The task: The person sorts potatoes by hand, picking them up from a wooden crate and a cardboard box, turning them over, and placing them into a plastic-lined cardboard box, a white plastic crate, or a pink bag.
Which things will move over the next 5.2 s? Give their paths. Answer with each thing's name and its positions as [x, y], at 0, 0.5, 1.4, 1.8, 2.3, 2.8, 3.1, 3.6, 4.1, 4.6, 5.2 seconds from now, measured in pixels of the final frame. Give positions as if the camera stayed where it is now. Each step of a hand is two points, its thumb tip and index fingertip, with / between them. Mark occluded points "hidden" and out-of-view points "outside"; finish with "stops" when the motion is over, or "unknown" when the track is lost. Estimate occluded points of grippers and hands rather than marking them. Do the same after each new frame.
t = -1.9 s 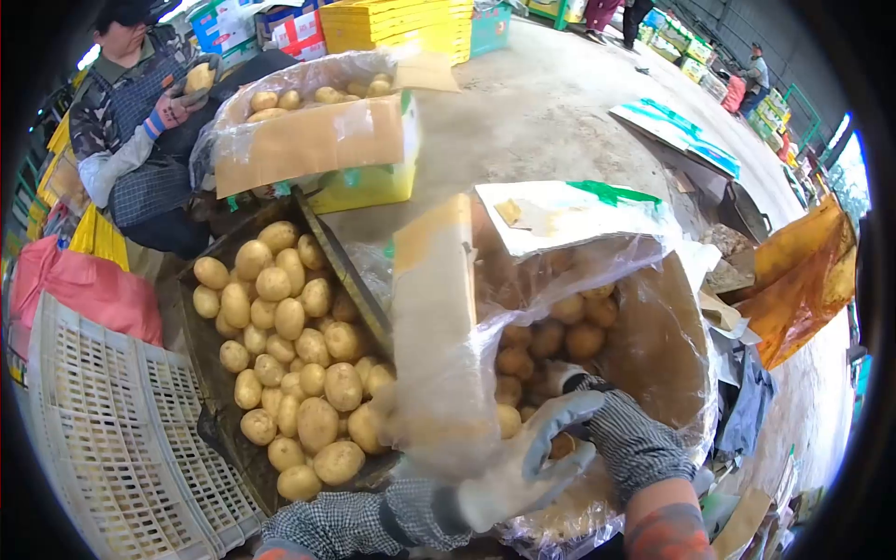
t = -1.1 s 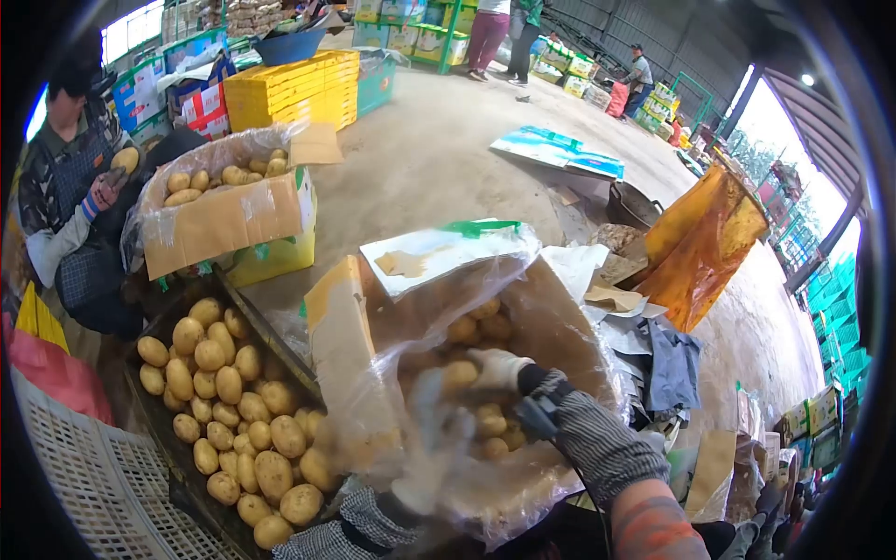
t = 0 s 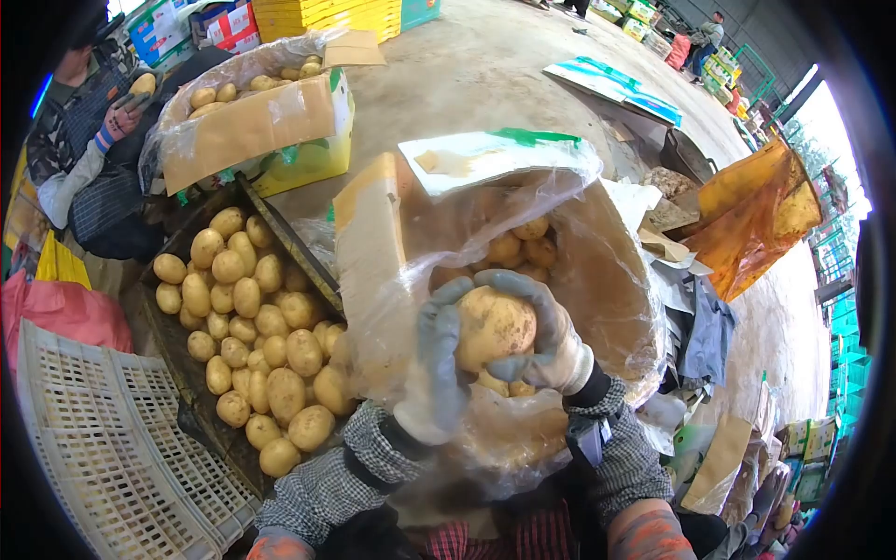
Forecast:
plastic-lined cardboard box: [497, 305] [497, 305] [497, 305] [494, 290] [497, 274] [505, 278] [503, 292] [502, 286] [522, 298] [546, 327] [517, 300]
large dirt-speckled potato: [493, 328] [471, 310] [483, 325] [214, 479] hidden hidden outside hidden hidden hidden hidden
left hand: [454, 319]/[464, 284] [449, 333]/[457, 292] [467, 351]/[457, 289] [201, 509]/[184, 422] unknown
right hand: [487, 376]/[493, 279] [479, 304]/[482, 263] [543, 287]/[510, 266] [452, 443]/[460, 396] [458, 407]/[456, 380] [451, 419]/[458, 390] [450, 430]/[461, 396] [451, 403]/[457, 377] [440, 439]/[447, 402] [483, 427]/[507, 362] [534, 391]/[538, 378]

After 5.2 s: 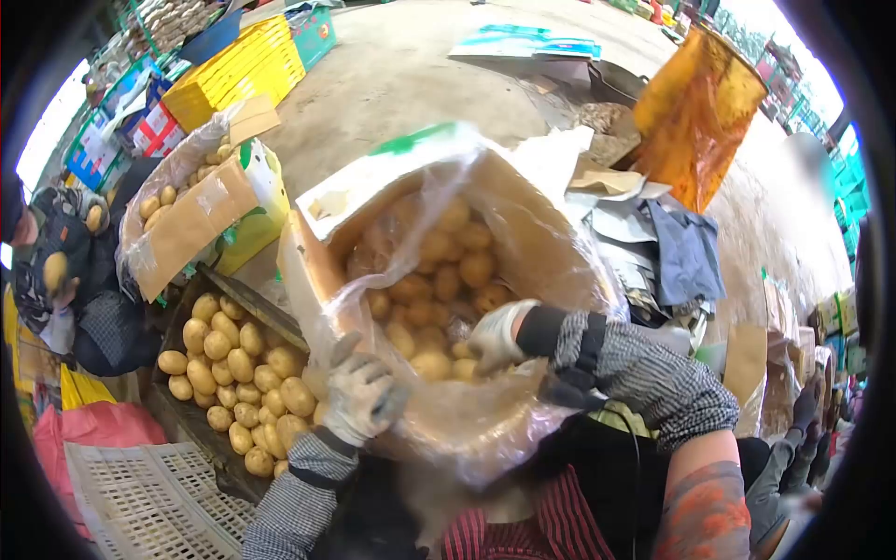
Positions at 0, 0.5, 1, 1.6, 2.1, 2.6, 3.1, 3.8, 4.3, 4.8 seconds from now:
plastic-lined cardboard box: [448, 294] [404, 303] [397, 300] [407, 313] [417, 305] stops
brownish scuffed potato: hidden hidden hidden hidden [284, 362] [296, 365] [312, 370] [259, 412] hidden hidden
left hand: [402, 392]/[392, 388] [390, 404]/[386, 395] [387, 404]/[393, 400] [387, 402]/[388, 386] [310, 390]/[261, 329] [312, 403]/[286, 333] [324, 398]/[295, 339] [261, 445]/[248, 385] unknown
right hand: [479, 375]/[488, 361] [419, 281]/[422, 266] [403, 305]/[416, 292] [437, 270]/[444, 249] [312, 383]/[264, 317] [306, 362]/[302, 316] [320, 327]/[306, 317] [348, 312]/[341, 292] [436, 380]/[436, 369] [422, 387]/[425, 376]

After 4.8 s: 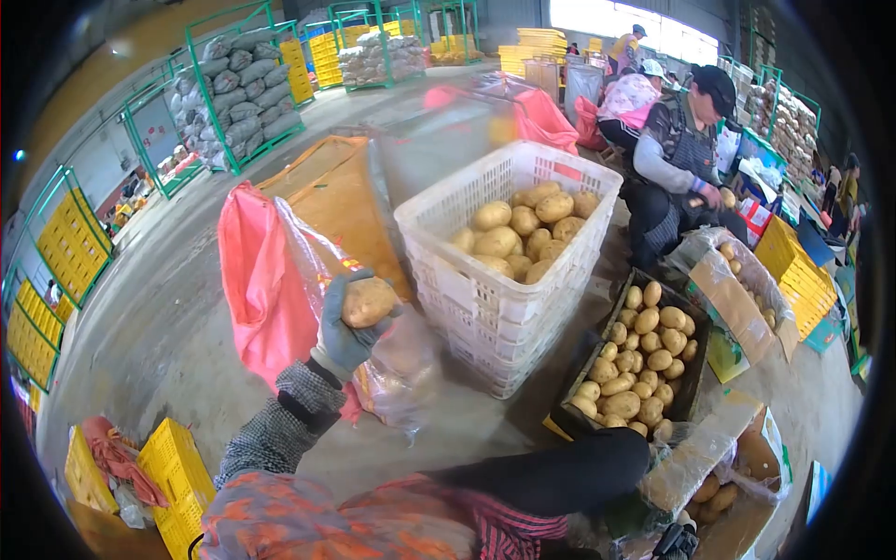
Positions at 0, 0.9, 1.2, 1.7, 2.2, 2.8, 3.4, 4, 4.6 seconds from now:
plastic-lined cardboard box: [721, 487] [721, 487] [716, 495] [720, 481] [683, 523] [703, 507] [709, 495] stops
smooth yellow potato: hidden [703, 489] [703, 489] [703, 489] [703, 489] [733, 472] [717, 456] [721, 454] [678, 436]
left hand: [333, 277]/[363, 270] [708, 405]/[713, 393] [733, 457]/[746, 438] [734, 387]/[731, 387] [715, 418]/[715, 421] [724, 397]/[727, 390] [743, 431]/[746, 426] [726, 459]/[747, 411] [694, 437]/[711, 409]
right hand: [669, 498]/[669, 499] [661, 515]/[659, 514] [724, 480]/[730, 478] [793, 425]/[801, 419] [797, 488]/[804, 485] [749, 452]/[747, 454] [768, 441]/[761, 433] [740, 445]/[748, 427] [753, 457]/[750, 450]

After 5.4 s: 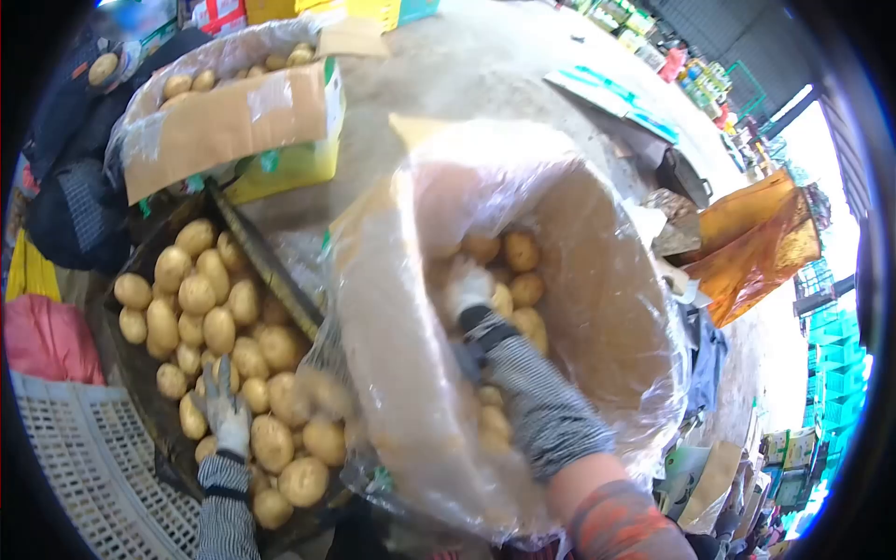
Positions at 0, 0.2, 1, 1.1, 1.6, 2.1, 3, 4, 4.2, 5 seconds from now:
large oval yellow potato: hidden hidden hidden hidden [518, 397] [440, 460] [448, 470] [398, 534] [253, 442] [156, 386]
left hand: [243, 399]/[227, 387] [241, 398]/[226, 375] [237, 399]/[221, 360] [237, 401]/[221, 362] [301, 457]/[275, 384] [430, 489]/[389, 377] [397, 469]/[430, 401] [400, 529]/[422, 449] [257, 450]/[252, 410] [179, 385]/[161, 364]
right hand: [437, 275]/[449, 272] [437, 277]/[459, 257] [448, 282]/[456, 279] [449, 311]/[456, 299] [586, 411]/[491, 324] [460, 465]/[454, 378] [493, 383]/[471, 358] [522, 384]/[494, 371] [512, 384]/[490, 376] [499, 379]/[488, 371]

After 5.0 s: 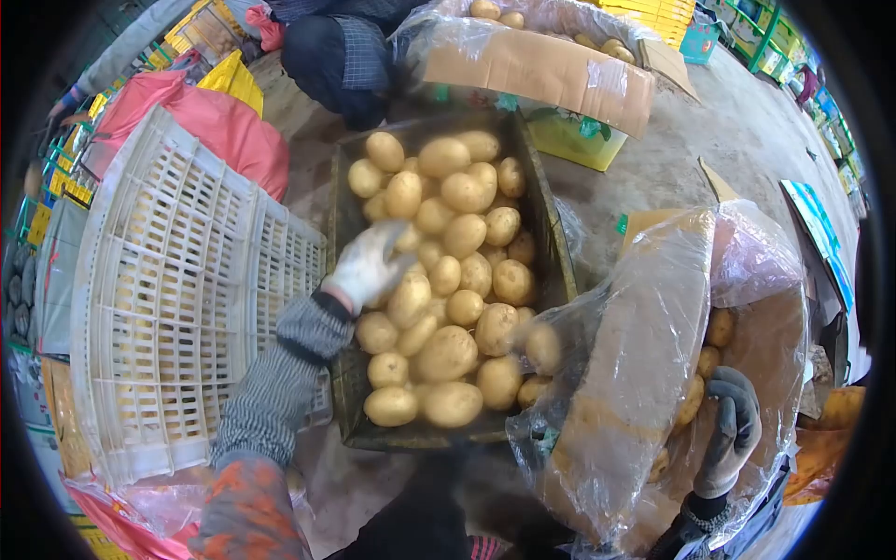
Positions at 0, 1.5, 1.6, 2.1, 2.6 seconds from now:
large oval yellow potato: [389, 241] [455, 158] stops
left hand: [415, 255]/[401, 226] [471, 201]/[464, 164] [491, 218]/[487, 181] [513, 214]/[513, 180] [484, 295]/[485, 236]
right hand: [725, 400]/[713, 393] [698, 400]/[693, 399] stops

